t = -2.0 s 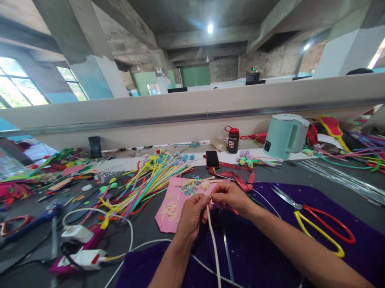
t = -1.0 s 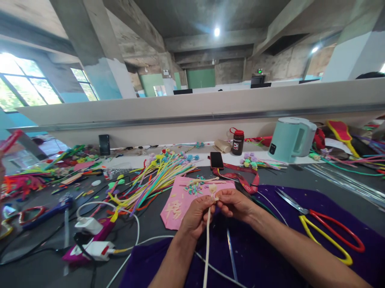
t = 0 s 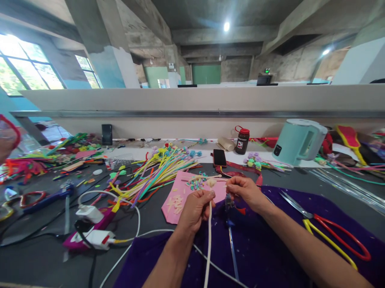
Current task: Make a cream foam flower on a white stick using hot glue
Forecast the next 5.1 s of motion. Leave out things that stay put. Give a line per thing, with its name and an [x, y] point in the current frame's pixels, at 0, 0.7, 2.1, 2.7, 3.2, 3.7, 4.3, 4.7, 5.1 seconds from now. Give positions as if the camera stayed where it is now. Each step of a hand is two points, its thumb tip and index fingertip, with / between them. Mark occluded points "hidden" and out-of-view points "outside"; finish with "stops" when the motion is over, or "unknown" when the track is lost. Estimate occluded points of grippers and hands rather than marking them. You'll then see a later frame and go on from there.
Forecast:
white stick with cream foam flower: [210, 229] [206, 235] [202, 242] [204, 242] [213, 230] [216, 224] [215, 225] [214, 227] [212, 228]
left hand: [215, 192]/[214, 202] [224, 210]/[223, 218] [227, 214]/[225, 224] [226, 215]/[225, 224] [220, 197]/[218, 205] [221, 196]/[219, 205] [223, 197]/[219, 206] [224, 199]/[220, 207] [223, 200]/[220, 209]
right hand: [227, 187]/[228, 189] [233, 199]/[230, 201] [232, 204]/[230, 207] [231, 205]/[228, 207] [231, 183]/[233, 188] [224, 190]/[223, 192] [224, 188]/[225, 195] [225, 188]/[226, 195] [226, 191]/[227, 198]

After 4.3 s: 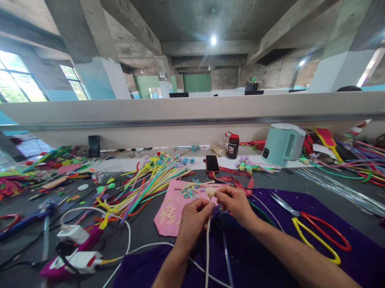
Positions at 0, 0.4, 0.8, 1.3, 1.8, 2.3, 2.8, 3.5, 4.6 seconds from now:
left hand: [215, 203]/[212, 213] [216, 205]/[213, 214] [216, 206]/[214, 216] [216, 207]/[214, 217] [216, 209]/[215, 218] [214, 203]/[212, 211] [207, 199]/[211, 204] [203, 195]/[207, 196] [207, 199]/[209, 199]
right hand: [216, 194]/[217, 200] [217, 194]/[218, 200] [218, 197]/[219, 204] [218, 197]/[219, 205] [218, 197]/[218, 204] [222, 189]/[221, 197] [215, 198]/[216, 204] [210, 206]/[210, 209] [206, 212]/[208, 217]

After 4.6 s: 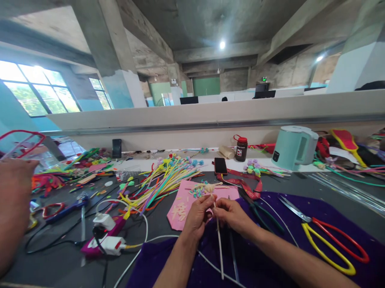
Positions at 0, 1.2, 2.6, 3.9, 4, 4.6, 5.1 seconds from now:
white stick with cream foam flower: [218, 229] [189, 214] [199, 220] [198, 222] [197, 221] [197, 222] [194, 222]
left hand: [215, 198]/[216, 198] [179, 187]/[181, 187] [191, 197]/[196, 195] [193, 197]/[197, 196] [191, 196]/[196, 195] stops
right hand: [213, 210]/[215, 214] [223, 229]/[225, 231] [219, 220]/[214, 221] [222, 203]/[216, 201] [223, 203]/[217, 201] [220, 198]/[214, 199] [211, 199]/[204, 198]

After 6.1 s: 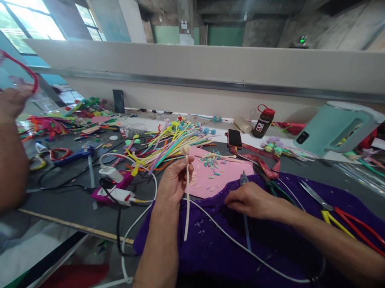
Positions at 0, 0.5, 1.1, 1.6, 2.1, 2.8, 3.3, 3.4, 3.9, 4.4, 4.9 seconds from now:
white stick with cream foam flower: [188, 194] [178, 194] [186, 197] [196, 204] [212, 209] [213, 205] [214, 206] [215, 206] [217, 210] [215, 213] [213, 214]
left hand: [188, 161]/[193, 160] [180, 160]/[183, 159] [189, 162]/[193, 162] [206, 167]/[205, 170] [222, 174]/[219, 180] [222, 173]/[216, 178] [221, 172]/[216, 178] [222, 173]/[217, 179] [225, 175]/[220, 182] [226, 177]/[220, 183] [223, 175]/[218, 182]
right hand: [232, 206]/[226, 207] [200, 179]/[197, 179] [205, 175]/[201, 176] [219, 189]/[217, 192] [224, 178]/[225, 184] [227, 180]/[229, 183] [225, 175]/[224, 180] [224, 178]/[225, 180] [228, 178]/[229, 180] [229, 181]/[230, 182] [231, 175]/[228, 181]

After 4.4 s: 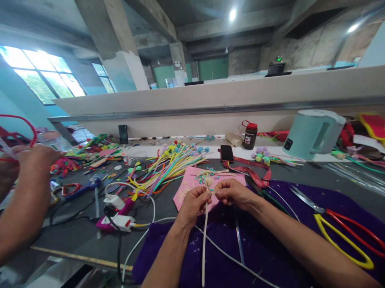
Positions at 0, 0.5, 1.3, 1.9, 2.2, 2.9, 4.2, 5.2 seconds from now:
left hand: [212, 192]/[210, 198] [210, 190]/[208, 197] [209, 190]/[210, 192] [209, 190]/[212, 196] [210, 191]/[212, 199] [210, 190]/[210, 199] [209, 191]/[212, 202] [203, 189]/[201, 195]
right hand: [216, 195]/[218, 196] [216, 190]/[215, 195] [219, 185]/[219, 188] [215, 193]/[216, 196] [215, 191]/[215, 195] [213, 191]/[215, 193] [214, 194]/[216, 196] [249, 216]/[247, 205]

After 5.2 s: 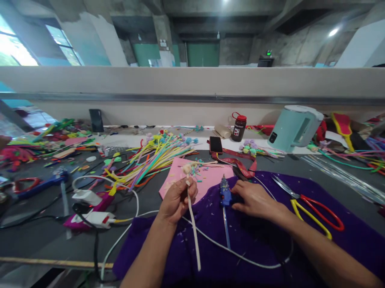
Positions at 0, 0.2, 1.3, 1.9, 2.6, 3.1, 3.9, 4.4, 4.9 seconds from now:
white stick with cream foam flower: [192, 216] [192, 219] [191, 220] [181, 220] [185, 216] [186, 216] [184, 216] stops
blue hot glue gun: [226, 193] [226, 193] [245, 169] [213, 179] [214, 184] stops
left hand: [192, 181]/[190, 187] [189, 184]/[188, 192] [186, 185]/[185, 193] [173, 188]/[175, 193] [179, 186]/[180, 194] stops
right hand: [236, 205]/[235, 196] [236, 204]/[233, 196] [247, 181]/[237, 180] [218, 194]/[203, 203] [215, 198]/[217, 217] [214, 198]/[218, 214] [213, 201]/[219, 214] [215, 200]/[217, 211] [215, 199]/[217, 208]

